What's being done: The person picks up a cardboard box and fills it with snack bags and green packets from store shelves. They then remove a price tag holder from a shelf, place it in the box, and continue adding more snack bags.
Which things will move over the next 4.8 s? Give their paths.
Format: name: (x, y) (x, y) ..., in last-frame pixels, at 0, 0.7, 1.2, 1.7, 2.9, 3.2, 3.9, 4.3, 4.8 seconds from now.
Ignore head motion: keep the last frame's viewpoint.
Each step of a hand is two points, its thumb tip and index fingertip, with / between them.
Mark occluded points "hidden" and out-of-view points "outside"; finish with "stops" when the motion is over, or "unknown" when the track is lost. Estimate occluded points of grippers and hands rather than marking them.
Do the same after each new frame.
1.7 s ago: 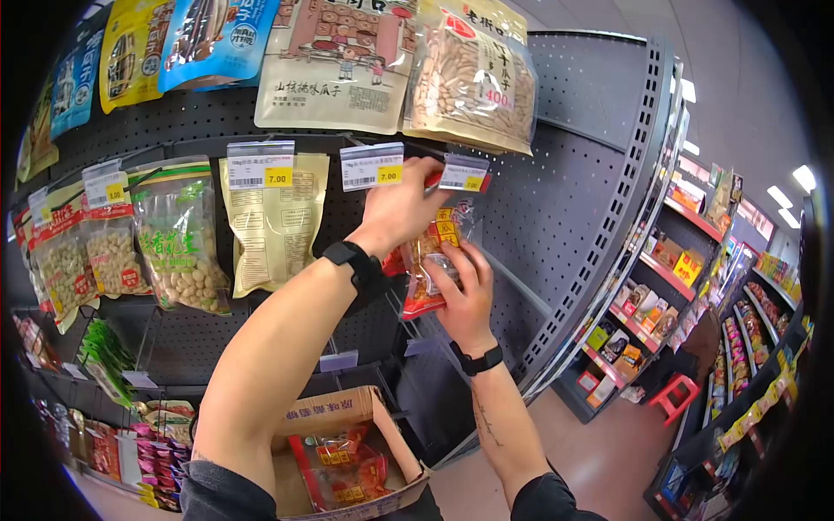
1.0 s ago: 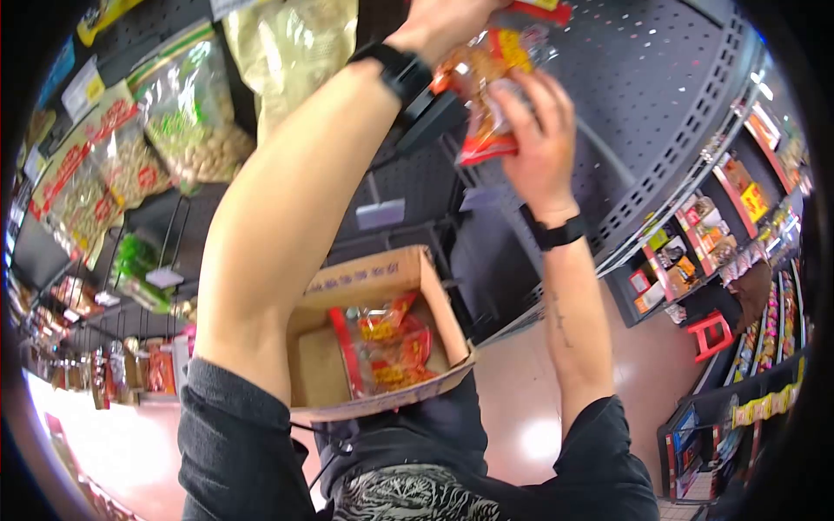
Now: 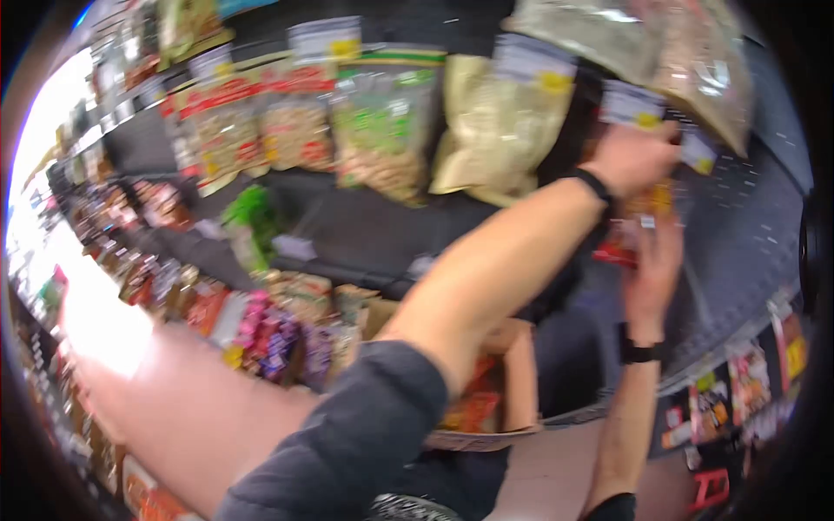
cardboard box: (482, 380) (475, 385) (448, 380) (449, 383) (469, 381) stops
red snack bag: (639, 215) (622, 198) (624, 188) (624, 188) (624, 188) (624, 188) hidden hidden hidden
red snack bag: (485, 371) (485, 371) (471, 374) (476, 390) (644, 220) (660, 205) (653, 202) (652, 202) (651, 209)
left hand: (666, 159)/(667, 154) (648, 149)/(657, 134) (447, 390)/(455, 381) (469, 385)/(481, 384) (642, 171)/(633, 181) (657, 158)/(648, 169) (653, 146)/(644, 149) stops
right hand: (638, 253)/(638, 215) (461, 454)/(468, 421) (458, 452)/(473, 426) (462, 448)/(478, 428) (680, 203)/(682, 193) (697, 184)/(697, 174) (688, 168)/(686, 159) (686, 167)/(683, 155) (683, 169)/(679, 157)

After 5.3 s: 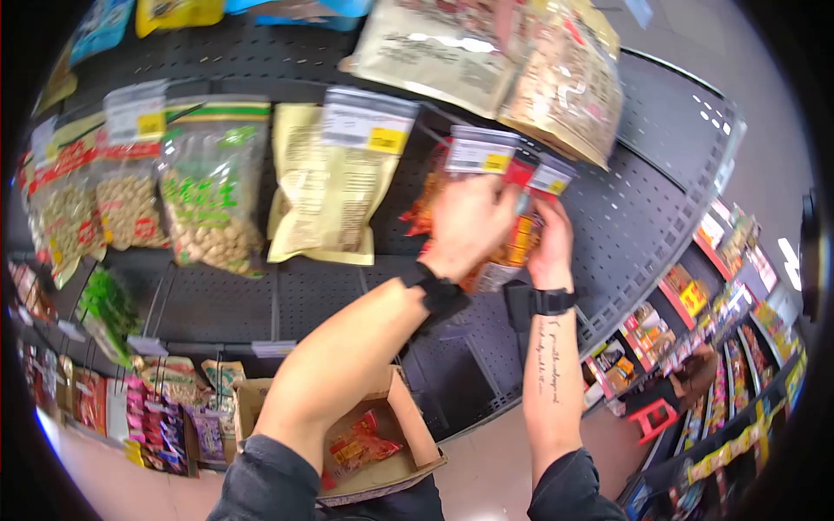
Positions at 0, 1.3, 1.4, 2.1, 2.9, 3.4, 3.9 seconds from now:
cardboard box: (362, 436) (320, 453) (319, 451) (342, 442) stops
red snack bag: (513, 237) (488, 235) (488, 235) (488, 235) hidden hidden hidden
red snack bag: (360, 445) (375, 443) (355, 461) (378, 441) (515, 264) (516, 247) (522, 245)
left hand: (509, 187)/(499, 192) (363, 458)/(381, 447) (356, 457)/(375, 443) (400, 444)/(397, 429) (511, 200)/(500, 199) (503, 173)/(498, 173) (504, 177)/(499, 176)
right hand: (537, 198)/(534, 186) (396, 447)/(382, 432) (398, 443)/(385, 428) (394, 456)/(390, 405) (552, 223)/(547, 217) (552, 195)/(543, 186) (547, 192)/(534, 181)

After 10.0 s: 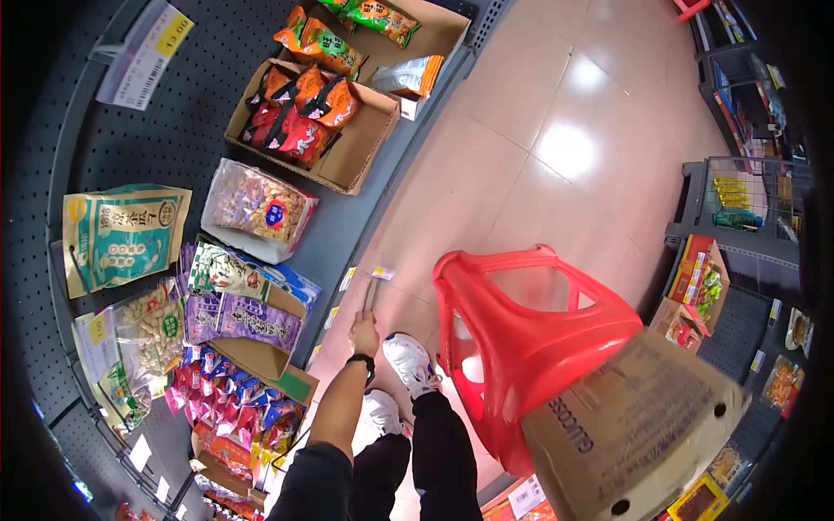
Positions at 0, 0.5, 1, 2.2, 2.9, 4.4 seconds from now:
cardboard box: hidden (649, 453) (667, 456) stops

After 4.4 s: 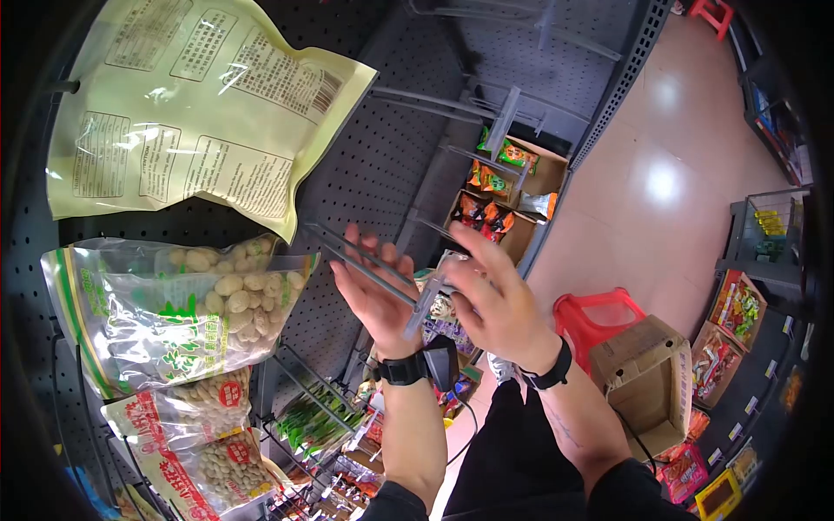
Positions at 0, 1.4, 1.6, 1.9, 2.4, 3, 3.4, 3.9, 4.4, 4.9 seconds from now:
cardboard box: (641, 388) (488, 491) (483, 510) outside outside (454, 487) (477, 470) (541, 397) (559, 392) (476, 423)
red plastic stool: (594, 326) (594, 326) (594, 326) (608, 342) (566, 403) (468, 448) (470, 495) stops
left hand: (334, 265)/(360, 230) outside outside outside outside outside outside (442, 517)/(430, 510) (467, 458)/(449, 446) (461, 446)/(449, 440)
right hand: (457, 297)/(438, 272) (563, 510)/(561, 502) (645, 393)/(649, 377) (647, 362)/(645, 352) (589, 432)/(604, 401) (484, 459)/(489, 432) (478, 477)/(488, 463) (581, 480)/(582, 467) (596, 485)/(599, 471) (505, 482)/(498, 466)

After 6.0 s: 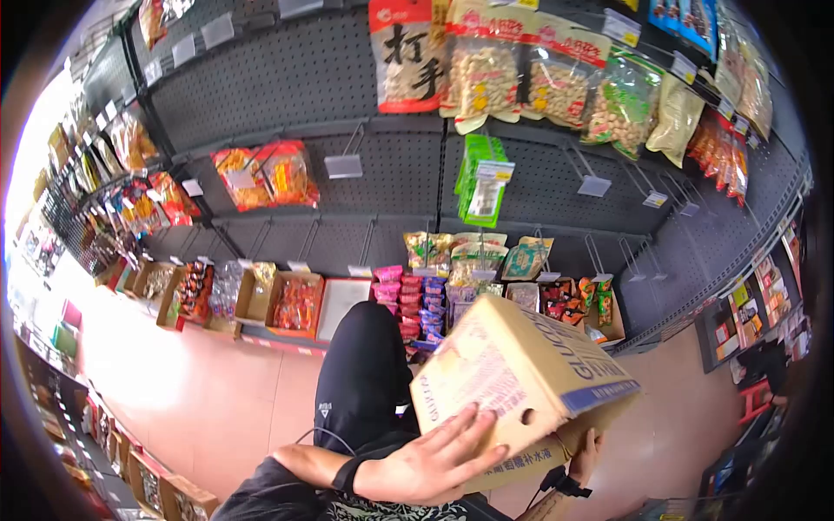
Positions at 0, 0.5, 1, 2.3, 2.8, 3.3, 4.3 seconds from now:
cardboard box: (521, 388) (472, 297) (456, 309) (444, 303) (431, 305) (443, 303) (445, 302)
bunch of green packets: (485, 190) (485, 190) (485, 190) (485, 197) (476, 209) (492, 226) (445, 314)
left hand: (461, 474)/(498, 435) (365, 301)/(366, 255) (350, 295)/(352, 255) (348, 283)/(361, 276) (340, 270)/(350, 266) (358, 268)/(364, 256) (487, 184)/(465, 159)
right hand: (591, 430)/(595, 418) (560, 353)/(572, 328) (531, 346)/(551, 317) (479, 190)/(485, 175) (479, 191)/(486, 178) (486, 213)/(489, 186) (445, 318)/(444, 294)

